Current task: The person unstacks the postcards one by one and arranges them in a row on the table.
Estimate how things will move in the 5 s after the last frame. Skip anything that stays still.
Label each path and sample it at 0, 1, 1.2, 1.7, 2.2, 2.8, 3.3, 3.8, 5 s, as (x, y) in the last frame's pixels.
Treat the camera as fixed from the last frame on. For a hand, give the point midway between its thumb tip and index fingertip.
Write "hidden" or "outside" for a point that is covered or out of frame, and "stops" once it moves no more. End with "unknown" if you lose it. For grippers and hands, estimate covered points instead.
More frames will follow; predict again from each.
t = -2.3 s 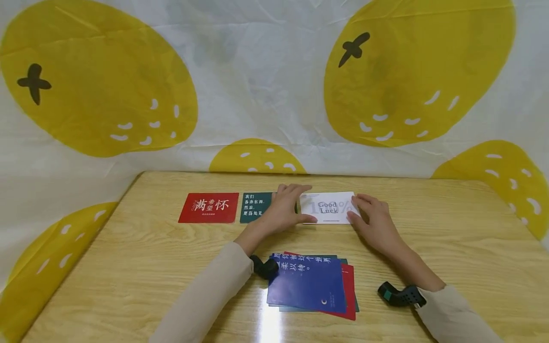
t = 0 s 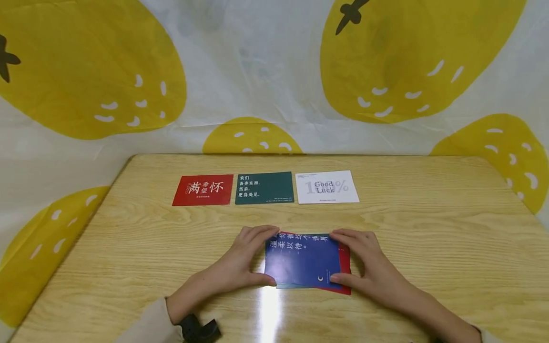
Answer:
blue postcard with white text and moon: (303, 260) (306, 260) (306, 259) (307, 259) (307, 258) (308, 257) (318, 246) (339, 227) (383, 200)
left hand: (283, 259) (285, 258) (284, 257) (283, 256) (284, 257) (283, 254) (291, 245) (313, 228) (361, 199)
right hand: (336, 258) (332, 258) (332, 259) (333, 258) (332, 261) (334, 259) (347, 256) (371, 235) (420, 206)

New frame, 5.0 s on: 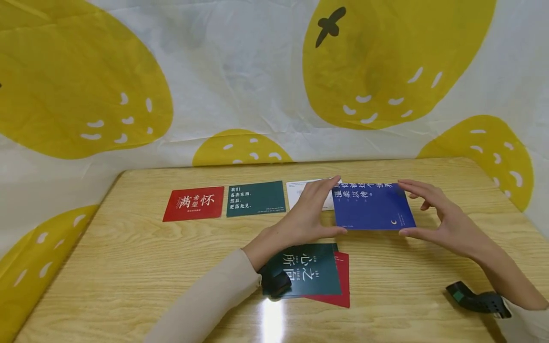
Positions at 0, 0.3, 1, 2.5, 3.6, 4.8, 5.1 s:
blue postcard with white text and moon: (371, 206) (376, 204) (386, 198) (381, 194) stops
left hand: (350, 205) (356, 203) (366, 198) (367, 194) (366, 191) (296, 229) (283, 244)
right hand: (409, 210) (412, 207) (417, 203) (407, 192) (409, 188) (364, 211) (351, 231)

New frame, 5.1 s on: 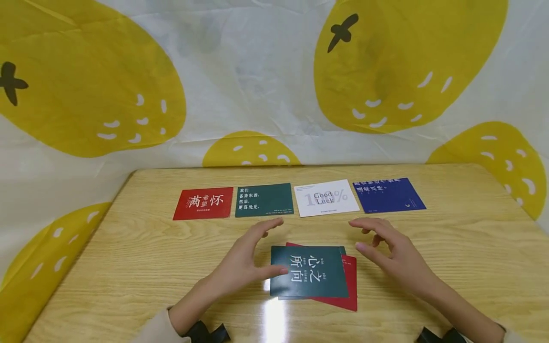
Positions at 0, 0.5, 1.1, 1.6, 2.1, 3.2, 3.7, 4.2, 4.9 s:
green postcard with four large characters: (309, 272) (309, 272) (309, 271) (309, 271) (307, 271) (306, 267) (296, 256) (271, 249) (232, 244)
left hand: (292, 246) (285, 264) (286, 270) (286, 268) (287, 272) (283, 267) (272, 260) (244, 251) (205, 248)
right hand: (359, 235) (340, 263) (335, 274) (334, 275) (334, 275) (335, 276) (328, 266) (302, 258) (263, 250)

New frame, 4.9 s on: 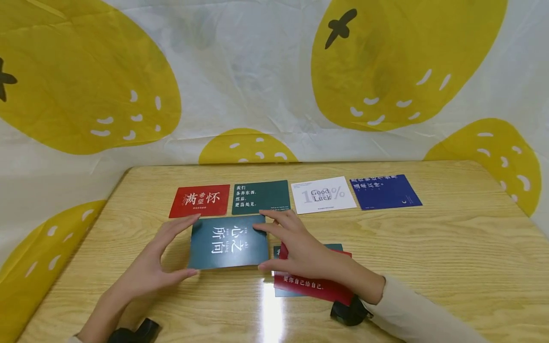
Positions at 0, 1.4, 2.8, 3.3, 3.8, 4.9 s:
green postcard with four large characters: (229, 242) (190, 246) stops
left hand: (202, 246) (169, 249) (173, 253) (173, 253) (174, 253) (194, 243)
right hand: (260, 248) (215, 250) (215, 252) unknown

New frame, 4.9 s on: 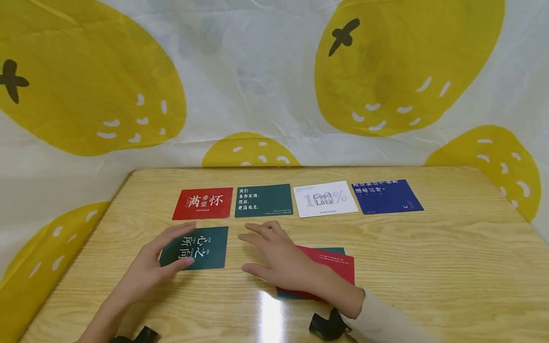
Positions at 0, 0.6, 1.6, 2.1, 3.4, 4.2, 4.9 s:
red postcard with four lines of text: (317, 272) (317, 272) (316, 274) (316, 280) (315, 284) (316, 291) (308, 268)
green postcard with four lines of text: (312, 271) (312, 271) (312, 271) (313, 275) (313, 281) (314, 287) (315, 293)
left hand: (197, 244) (247, 257) (291, 274) (291, 276) (293, 282) (295, 291) (283, 268)
right hand: (244, 253) (299, 258) (341, 280) (341, 287) (340, 291) (341, 297) (339, 277)

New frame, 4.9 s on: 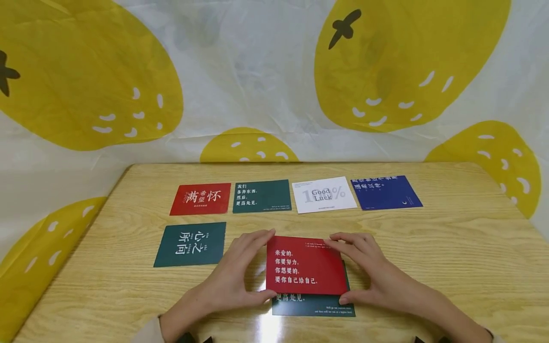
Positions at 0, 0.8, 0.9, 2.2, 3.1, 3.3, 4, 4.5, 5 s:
red postcard with four lines of text: (306, 265) (276, 233) (273, 231) (265, 239) stops
left hand: (280, 265) (252, 236) (250, 234) (244, 243) stops
right hand: (337, 274) (306, 238) (304, 236) (294, 242) stops

